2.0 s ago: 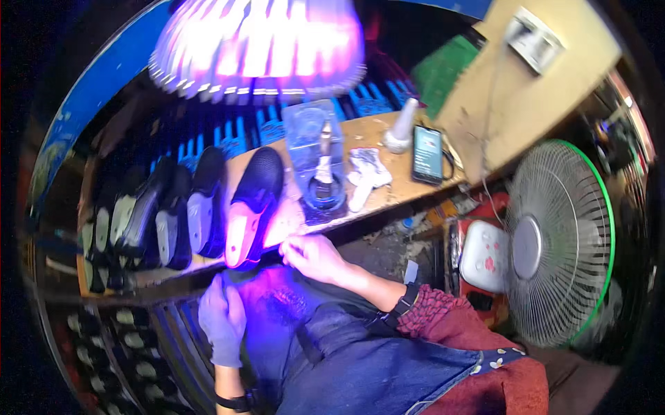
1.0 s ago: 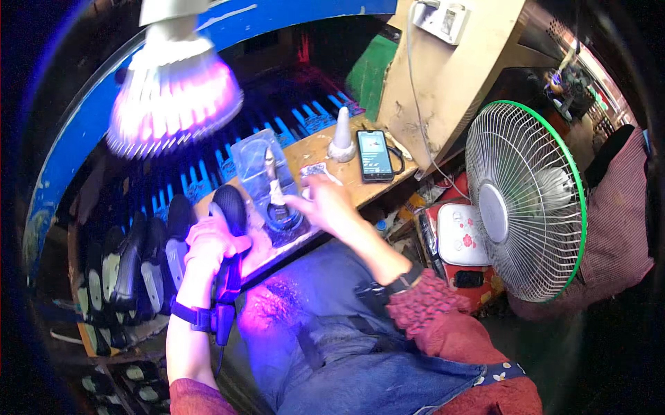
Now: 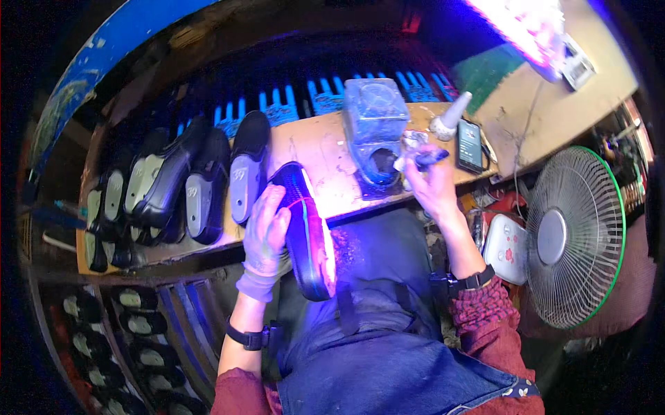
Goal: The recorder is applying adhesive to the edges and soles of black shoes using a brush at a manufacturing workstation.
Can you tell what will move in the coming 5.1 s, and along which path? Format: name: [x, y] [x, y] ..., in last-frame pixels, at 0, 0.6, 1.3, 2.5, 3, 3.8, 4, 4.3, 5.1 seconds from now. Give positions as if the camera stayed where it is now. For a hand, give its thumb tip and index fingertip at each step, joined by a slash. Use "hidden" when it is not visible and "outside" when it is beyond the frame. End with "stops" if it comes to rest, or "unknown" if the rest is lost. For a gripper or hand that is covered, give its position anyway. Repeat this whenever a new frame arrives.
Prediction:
glue brush with cloth-wrapped handle: [418, 161] [343, 180] [360, 202] [418, 250] [423, 166] [421, 149] [416, 157] [388, 200] [366, 190]
black slip-on shoe on last: [304, 230] [309, 252] [313, 250] [319, 241] [322, 246] [315, 238] [307, 230] [317, 227] [320, 232]
left hand: [284, 215]/[280, 202] [305, 265]/[292, 232] [302, 249]/[298, 229] [303, 230]/[297, 198] [336, 316]/[327, 233] [276, 211]/[316, 216] [275, 243]/[321, 235] [296, 240]/[316, 233] [297, 232]/[324, 230]
right hand: [409, 162]/[410, 159] [331, 184]/[334, 186] [346, 208]/[353, 206] [399, 249]/[403, 240] [411, 150]/[415, 153] [407, 145]/[410, 148] [408, 160]/[412, 159] [387, 197]/[385, 196] [343, 203]/[356, 203]

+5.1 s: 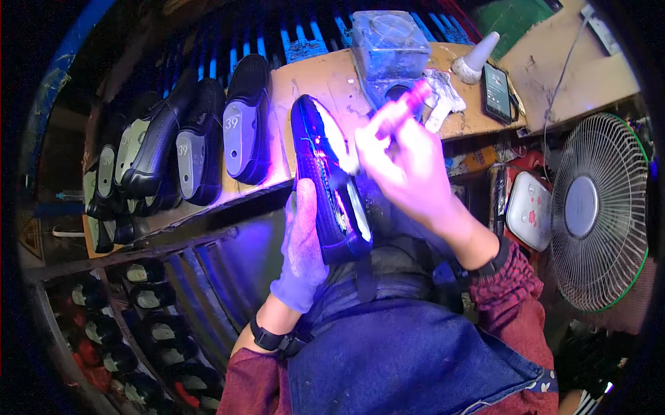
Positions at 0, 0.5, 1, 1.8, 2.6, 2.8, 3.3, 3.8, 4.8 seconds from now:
glue brush with cloth-wrapped handle: [384, 127] [318, 194] [414, 158] [399, 58] [450, 113] [452, 99] [423, 97] [440, 119] [320, 121]
black slip-on shoe on last: [328, 182] [306, 223] [299, 215] [325, 171] outside [298, 0] [319, 17] stops
black slip-on shoe on last: [246, 119] [246, 119] [246, 119] [246, 119] [246, 119] [246, 119] [269, 115] [281, 173] [291, 201]
left hand: [302, 183]/[334, 179] [262, 181]/[293, 155] [315, 203]/[304, 172] [323, 208]/[284, 173] [324, 11]/[306, 18] [321, 6]/[297, 13] [291, 141]/[268, 88] [291, 169]/[268, 136] [312, 232]/[288, 191]
right hand: [355, 144]/[371, 146] [337, 251]/[328, 200] [407, 242]/[379, 211] [393, 47]/[394, 53] [445, 106]/[450, 106] [442, 97]/[442, 97] [417, 98]/[419, 89] [437, 106]/[435, 107] [305, 120]/[316, 127]

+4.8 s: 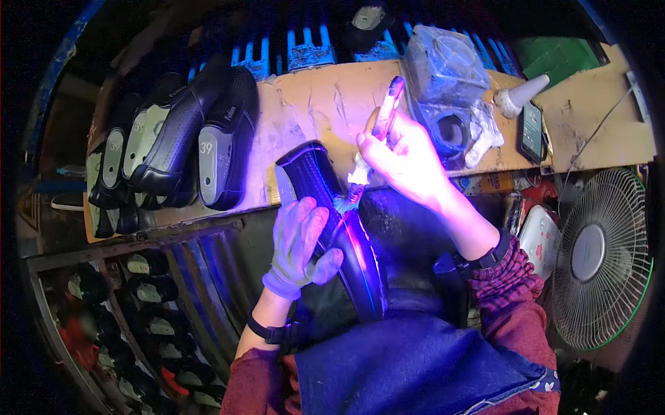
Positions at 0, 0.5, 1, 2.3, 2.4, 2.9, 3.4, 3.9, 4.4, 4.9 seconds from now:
glue brush with cloth-wrapped handle: [372, 143] [459, 213] [555, 246] [495, 150] [454, 167] [397, 157] [394, 216] [462, 221] [459, 158] [426, 56]
black slip-on shoe on last: [335, 228] [353, 242] [325, 202] [342, 201] [345, 198] [345, 199] [349, 227] [315, 244] [324, 217] [342, 193]
left hand: [342, 254]/[323, 209] [318, 207]/[319, 187] [346, 240]/[299, 150] [314, 211]/[348, 199] [319, 212]/[347, 201] [321, 213]/[355, 205] [303, 203]/[357, 182] [337, 220]/[326, 185] [353, 211]/[334, 170] [332, 221]/[319, 196]
right hand: [357, 139]/[365, 147] [427, 218]/[431, 213] [527, 268]/[549, 207] [486, 137]/[485, 137] [452, 159]/[451, 161] [376, 156]/[390, 165] [366, 260]/[380, 228] [437, 300]/[414, 257] [425, 204]/[416, 175] [425, 44]/[418, 47]

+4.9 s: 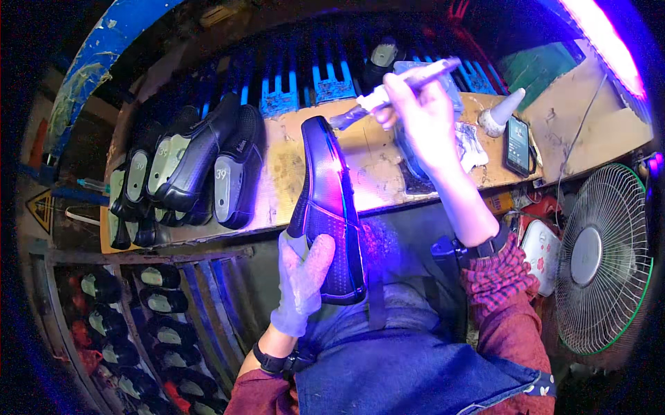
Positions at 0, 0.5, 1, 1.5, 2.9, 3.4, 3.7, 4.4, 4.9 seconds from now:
glue brush with cloth-wrapped handle: [393, 91] [393, 181] [457, 157] [473, 152] [468, 173] [359, 158] [347, 148] [418, 227] [470, 242]
black slip-on shoe on last: [329, 211] [317, 194] [316, 91] [340, 65] stops
black slip-on shoe on last: [199, 154] [199, 154] [199, 154] [199, 154] [333, 222] [333, 257] [333, 257] [340, 252] [327, 229]
left hand: [325, 237]/[315, 217] [311, 219]/[304, 205] [327, 105]/[305, 93] [328, 49]/[296, 61] [322, 215]/[296, 179] [335, 278]/[321, 242] [336, 278]/[320, 241] [318, 234]/[317, 223] [332, 246]/[313, 193]
right hand: [389, 81]/[387, 84] [378, 177]/[384, 176] [457, 138]/[458, 146] [477, 139]/[478, 142] [468, 160]/[463, 164] [344, 152]/[355, 159] [335, 146]/[347, 151] [394, 231]/[401, 233] [467, 270]/[465, 206]

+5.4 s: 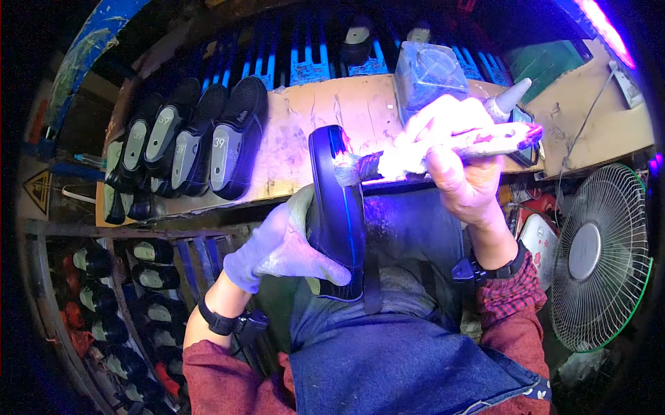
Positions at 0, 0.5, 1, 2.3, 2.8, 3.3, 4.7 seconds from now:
glue brush with cloth-wrapped handle: [436, 154] [461, 136] [479, 154] [309, 203] [409, 157] [415, 107] [482, 141]
black slip-on shoe on last: [337, 213] [336, 212] [339, 193] hidden [270, 215] [318, 185] [320, 36]
left hand: [344, 277]/[342, 200] [308, 183]/[330, 179] [320, 202]/[331, 189] [307, 215]/[291, 180] [310, 204]/[300, 174] [319, 206]/[287, 190] [343, 37]/[323, 43]
right hand: [414, 157]/[422, 142] [438, 136]/[440, 135] [464, 142]/[464, 142] [336, 255]/[334, 207] [391, 235]/[370, 194] [407, 94]/[401, 95] [485, 130]/[484, 133]

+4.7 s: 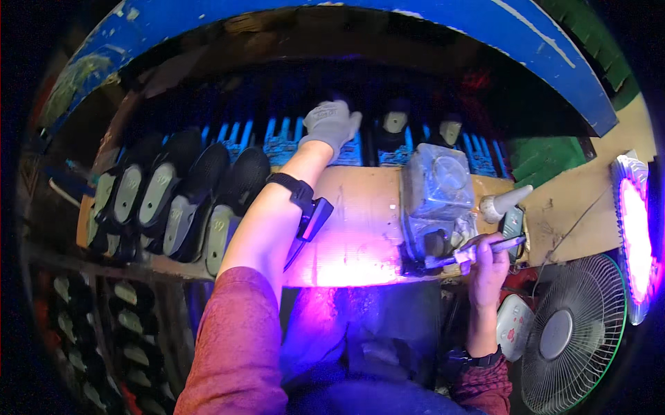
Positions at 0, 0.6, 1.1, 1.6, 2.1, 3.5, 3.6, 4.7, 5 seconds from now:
glue brush with cloth-wrapped handle: [476, 252] [475, 240] [455, 243] [447, 240] [385, 251] [437, 366] [441, 373] [413, 309] [470, 252]
black slip-on shoe on last: [335, 112] [355, 133] stops
black slip-on shoe on last: [168, 182] [161, 180] [322, 240] [340, 214] [325, 329] [335, 335] [334, 331] [331, 319] [337, 315]
left hand: [357, 117]/[335, 118] [186, 160]/[161, 151] [314, 233]/[294, 192] [341, 213]/[301, 143] [321, 341]/[307, 304] [310, 303]/[307, 279] [309, 300]/[303, 272] [331, 345]/[336, 302] [303, 284]/[326, 276]
right hand: [480, 242]/[478, 244] [471, 235]/[472, 235] [444, 241]/[450, 234] [444, 241]/[449, 235] [389, 243]/[387, 244] [407, 369]/[413, 362] [410, 378]/[418, 372] [393, 309]/[397, 309] [456, 241]/[456, 244]

